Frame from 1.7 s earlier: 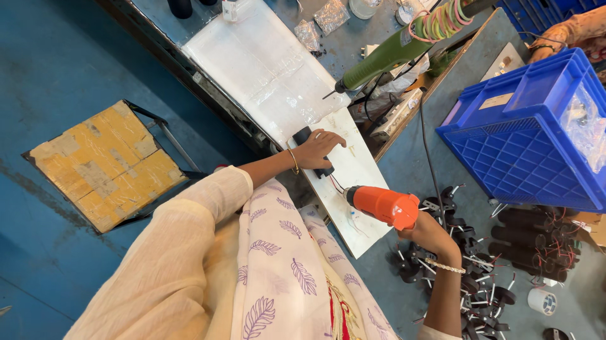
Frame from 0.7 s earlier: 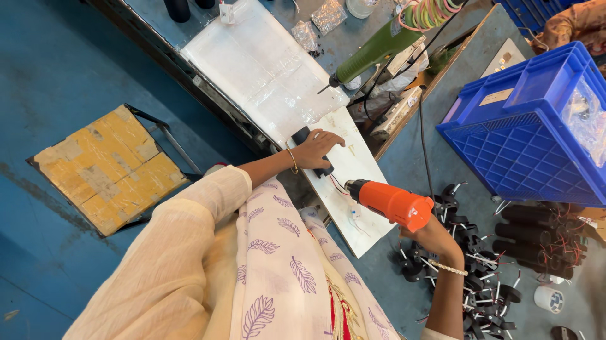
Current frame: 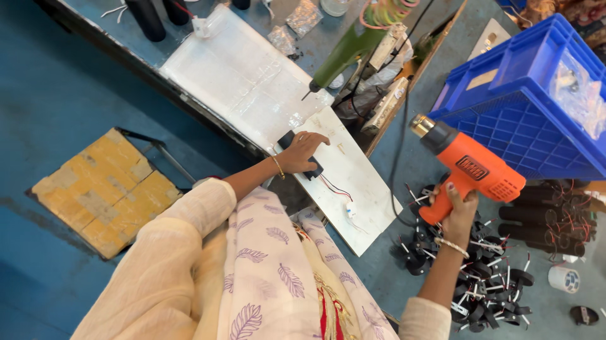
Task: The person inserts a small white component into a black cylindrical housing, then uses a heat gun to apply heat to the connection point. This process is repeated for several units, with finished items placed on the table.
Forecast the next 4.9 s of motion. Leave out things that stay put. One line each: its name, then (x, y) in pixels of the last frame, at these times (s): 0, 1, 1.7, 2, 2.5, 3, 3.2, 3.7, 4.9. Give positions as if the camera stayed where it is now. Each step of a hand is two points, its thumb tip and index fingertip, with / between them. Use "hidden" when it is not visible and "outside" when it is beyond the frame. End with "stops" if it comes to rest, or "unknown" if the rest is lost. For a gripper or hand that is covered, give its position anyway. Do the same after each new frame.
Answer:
orange heat gun: (466, 168) (445, 148) (443, 156) (451, 158) stops
black cylindrical housing with wired white component: (300, 155) (322, 154) (335, 152) (327, 156) (313, 158) (326, 151) (303, 131) (204, 63) outside
left hand: (312, 167)/(327, 144) (306, 173)/(324, 147) (312, 172)/(330, 148) (305, 176)/(323, 154) (293, 178)/(313, 163) (299, 177)/(314, 145) (288, 167)/(292, 128) (236, 105)/(214, 70) outside
right hand: (448, 183)/(451, 176) (455, 159)/(430, 153) (453, 164)/(428, 156) (460, 171)/(443, 165) (344, 227)/(356, 222) (383, 235)/(406, 233) (387, 227)/(415, 234) (285, 142)/(300, 131) (239, 45)/(245, 24)

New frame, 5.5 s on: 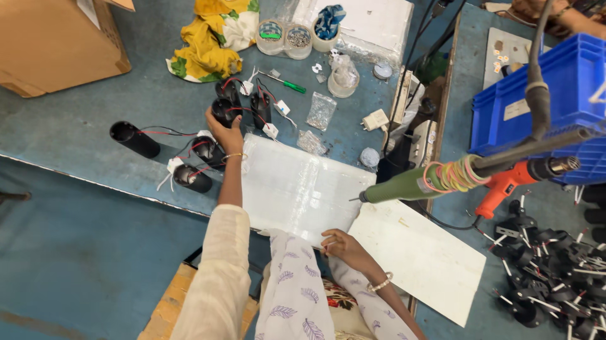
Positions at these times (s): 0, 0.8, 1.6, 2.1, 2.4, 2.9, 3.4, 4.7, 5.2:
black cylindrical housing with wired white component: (225, 112) (262, 120) hidden hidden hidden hidden hidden hidden hidden
left hand: (242, 119)/(213, 107) (315, 204)/(305, 187) outside outside outside outside outside unknown
right hand: (326, 249)/(321, 236) (355, 277)/(348, 268) outside outside outside outside outside outside outside

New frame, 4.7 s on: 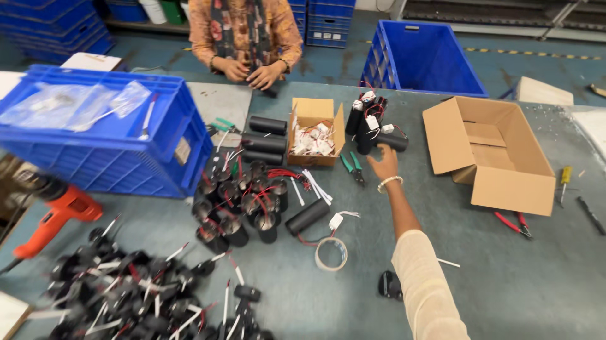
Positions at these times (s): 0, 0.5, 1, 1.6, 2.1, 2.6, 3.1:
pair of black cylindrical housings with white components: (366, 134) (361, 129) (360, 152) (323, 322) outside outside outside
right hand: (364, 157)/(376, 143) (355, 129)/(367, 112) (359, 151)/(369, 143) (329, 329)/(333, 303) outside outside outside

